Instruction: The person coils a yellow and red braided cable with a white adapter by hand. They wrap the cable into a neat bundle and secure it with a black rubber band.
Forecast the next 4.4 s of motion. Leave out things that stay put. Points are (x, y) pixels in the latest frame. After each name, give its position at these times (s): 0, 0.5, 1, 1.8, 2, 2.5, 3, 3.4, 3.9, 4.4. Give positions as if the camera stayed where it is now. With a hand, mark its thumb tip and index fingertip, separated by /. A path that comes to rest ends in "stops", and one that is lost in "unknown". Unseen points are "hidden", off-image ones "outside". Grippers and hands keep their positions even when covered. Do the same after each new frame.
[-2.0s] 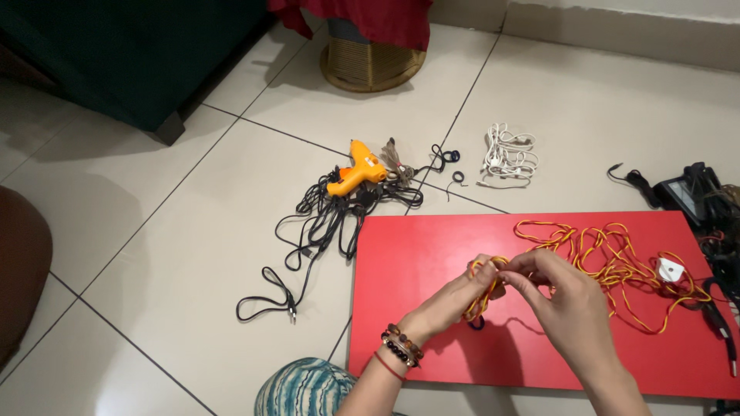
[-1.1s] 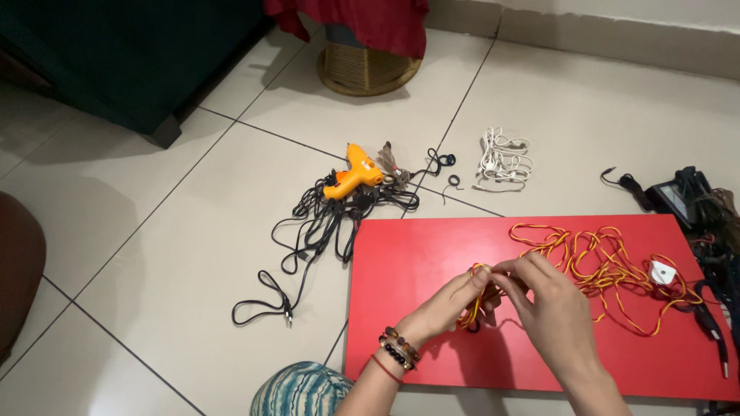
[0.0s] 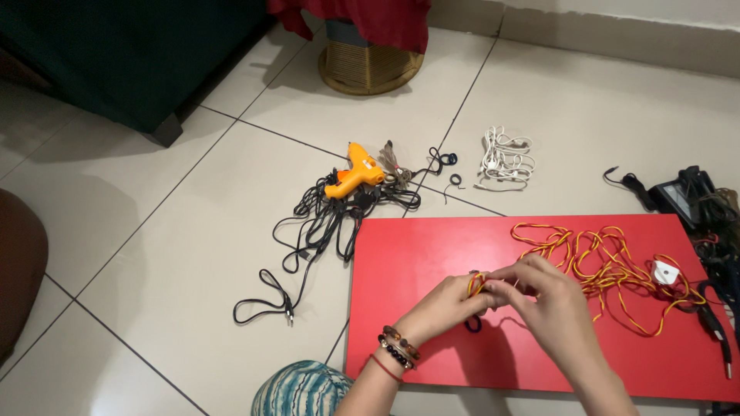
yellow and red braided cable with white adapter: (479, 283) (463, 267) (440, 261) (442, 261) (440, 263) (402, 246) (385, 244) (442, 255) (486, 285) (483, 280)
left hand: (498, 295)/(503, 295) (470, 252)/(481, 281) (420, 227)/(444, 242) (433, 232)/(454, 241) (430, 232)/(449, 245) (396, 219)/(409, 234) (379, 216)/(392, 231) (458, 244)/(458, 262) (497, 278)/(493, 300) (505, 281)/(495, 302)
right hand: (494, 287)/(495, 278) (510, 274)/(505, 275) (473, 288)/(473, 286) (457, 302)/(465, 299) (457, 304)/(454, 292) (476, 307)/(491, 312) (513, 290)/(521, 293) (515, 280)/(517, 277) (529, 272)/(534, 266) (514, 273)/(520, 273)

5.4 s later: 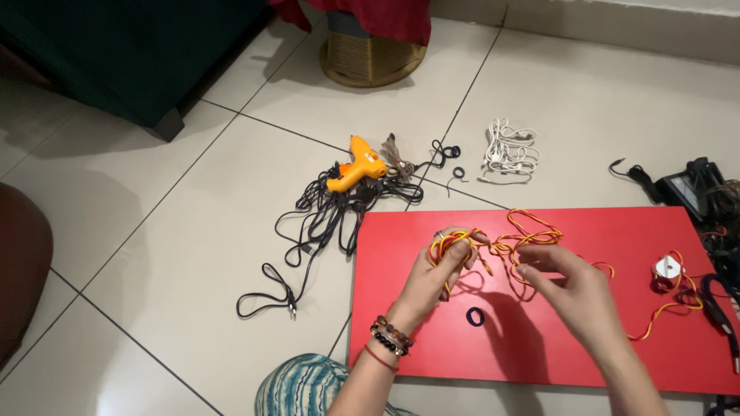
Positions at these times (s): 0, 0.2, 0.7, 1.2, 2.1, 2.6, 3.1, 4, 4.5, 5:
yellow and red braided cable with white adapter: (456, 247) (460, 250) (457, 250) (444, 248) (437, 247) (445, 249) (448, 257) (442, 264) (448, 269) (470, 256)
left hand: (463, 241)/(483, 243) (469, 247)/(486, 245) (463, 242)/(488, 251) (448, 230)/(461, 251) (437, 227)/(449, 243) (440, 227)/(454, 245) (449, 233)/(465, 224) (446, 231)/(455, 251) (455, 235)/(463, 255) (479, 272)/(493, 244)
right hand: (522, 268)/(521, 250) (502, 274)/(516, 249) (506, 275)/(507, 247) (518, 280)/(500, 251) (617, 299)/(613, 266) (519, 274)/(509, 255) (450, 295)/(467, 267) (460, 292)/(458, 271) (457, 294)/(458, 295) (483, 284)/(474, 299)

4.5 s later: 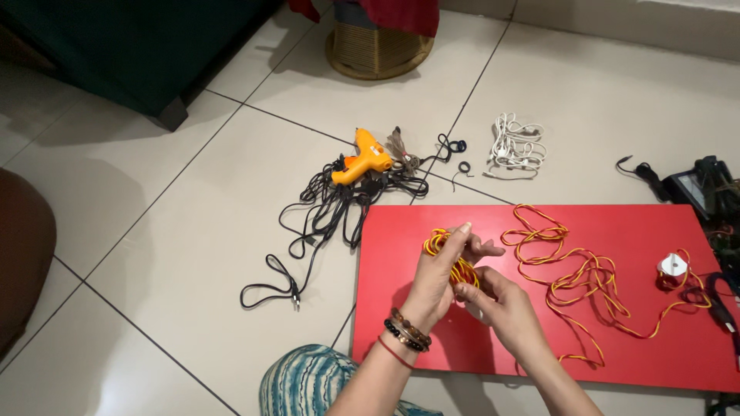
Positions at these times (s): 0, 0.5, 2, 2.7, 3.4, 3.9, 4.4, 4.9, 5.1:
yellow and red braided cable with white adapter: (456, 261) (478, 248) (431, 232) (498, 276) (505, 276) (488, 246) (449, 236) (429, 232) (425, 232)
left hand: (464, 227)/(471, 247) (487, 265)/(502, 237) (429, 215)/(443, 221) (502, 274)/(508, 277) (516, 276)/(508, 299) (489, 248)/(496, 264) (460, 228)/(464, 239) (436, 214)/(446, 226) (427, 213)/(437, 227)
right hand: (463, 287)/(463, 288) (489, 277)/(480, 292) (506, 291)/(502, 300) (527, 273)/(522, 277) (522, 262)/(520, 259) (523, 254)/(510, 259) (474, 291)/(469, 243) (465, 303)/(457, 252) (466, 302)/(455, 267)

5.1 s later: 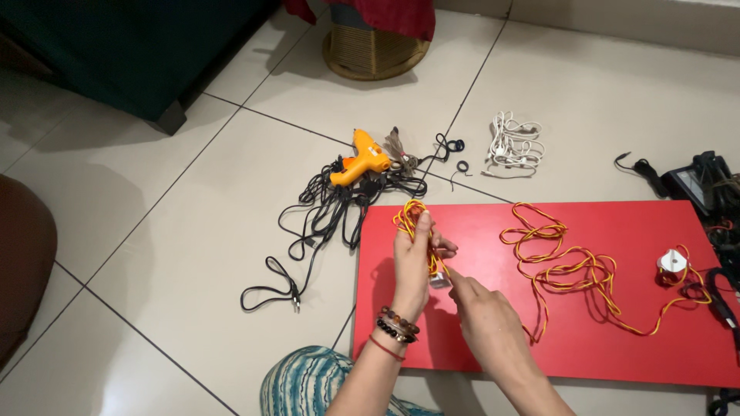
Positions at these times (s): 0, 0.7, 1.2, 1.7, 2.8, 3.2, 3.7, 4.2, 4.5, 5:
yellow and red braided cable with white adapter: (421, 233) (355, 229) (386, 216) (472, 251) (495, 275) (476, 246) (448, 235) (439, 244) (427, 244) (385, 232)
left hand: (422, 215)/(432, 228) (344, 209)/(359, 220) (399, 208)/(401, 211) (472, 234)/(482, 259) (514, 292)/(508, 280) (493, 256)/(493, 265) (463, 229)/(463, 254) (440, 219)/(451, 236) (426, 215)/(435, 237) (384, 209)/(395, 231)
right hand: (462, 303)/(451, 269) (439, 304)/(445, 292) (437, 330)/(434, 322) (474, 285)/(474, 277) (515, 261)/(519, 257) (511, 259)/(507, 250) (475, 280)/(471, 259) (466, 290)/(463, 279) (460, 296)/(454, 270) (440, 307)/(431, 273)

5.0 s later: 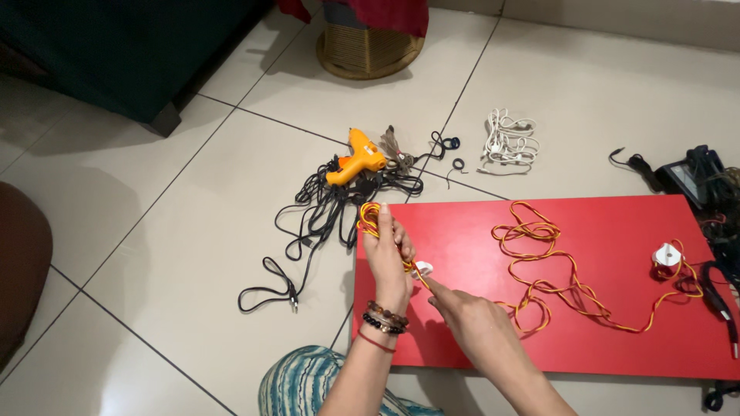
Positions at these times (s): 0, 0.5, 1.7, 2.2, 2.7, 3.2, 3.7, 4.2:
yellow and red braided cable with white adapter: (382, 231) (360, 225) (490, 265) (493, 270) (492, 268) (481, 251) (453, 245) (447, 246)
left hand: (380, 209)/(391, 231) (360, 203)/(371, 226) (509, 270)/(498, 277) (515, 283)/(504, 278) (512, 284)/(509, 276) (498, 262)/(500, 261) (467, 235)/(465, 260) (457, 228)/(471, 243)
right hand: (437, 306)/(429, 272) (463, 309)/(455, 299) (503, 279)/(510, 268) (507, 273)/(522, 261) (514, 259)/(519, 259) (507, 261)/(509, 262) (481, 272)/(484, 274) (492, 268)/(495, 262)

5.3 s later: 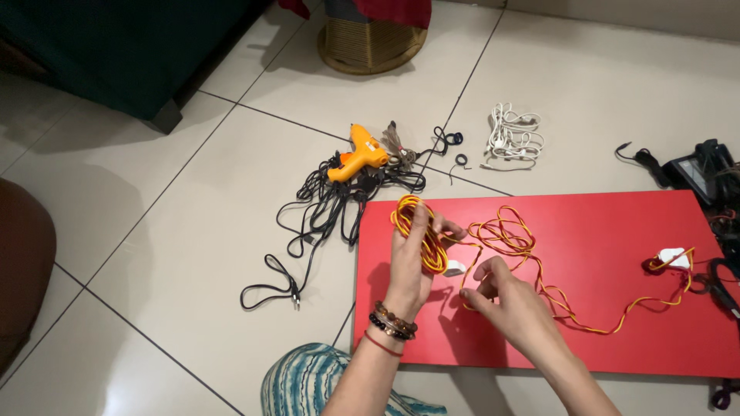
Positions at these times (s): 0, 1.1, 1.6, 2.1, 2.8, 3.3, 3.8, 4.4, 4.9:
yellow and red braided cable with white adapter: (423, 236) (413, 227) (484, 252) (491, 263) (498, 279) (489, 261) (464, 241) (416, 231) (417, 234)
left hand: (416, 207)/(432, 225) (423, 209)/(428, 224) (463, 232)/(495, 242) (496, 256)/(500, 280) (518, 303)/(513, 285) (509, 273)/(512, 267) (485, 238)/(481, 235) (411, 208)/(425, 203) (411, 207)/(420, 201)
right hand: (465, 292)/(481, 277) (445, 326)/(447, 319) (481, 286)/(494, 281) (495, 275)/(512, 268) (508, 266)/(521, 264) (520, 250)/(519, 256) (514, 255)/(519, 258) (501, 272)/(506, 262) (496, 290)/(492, 261)

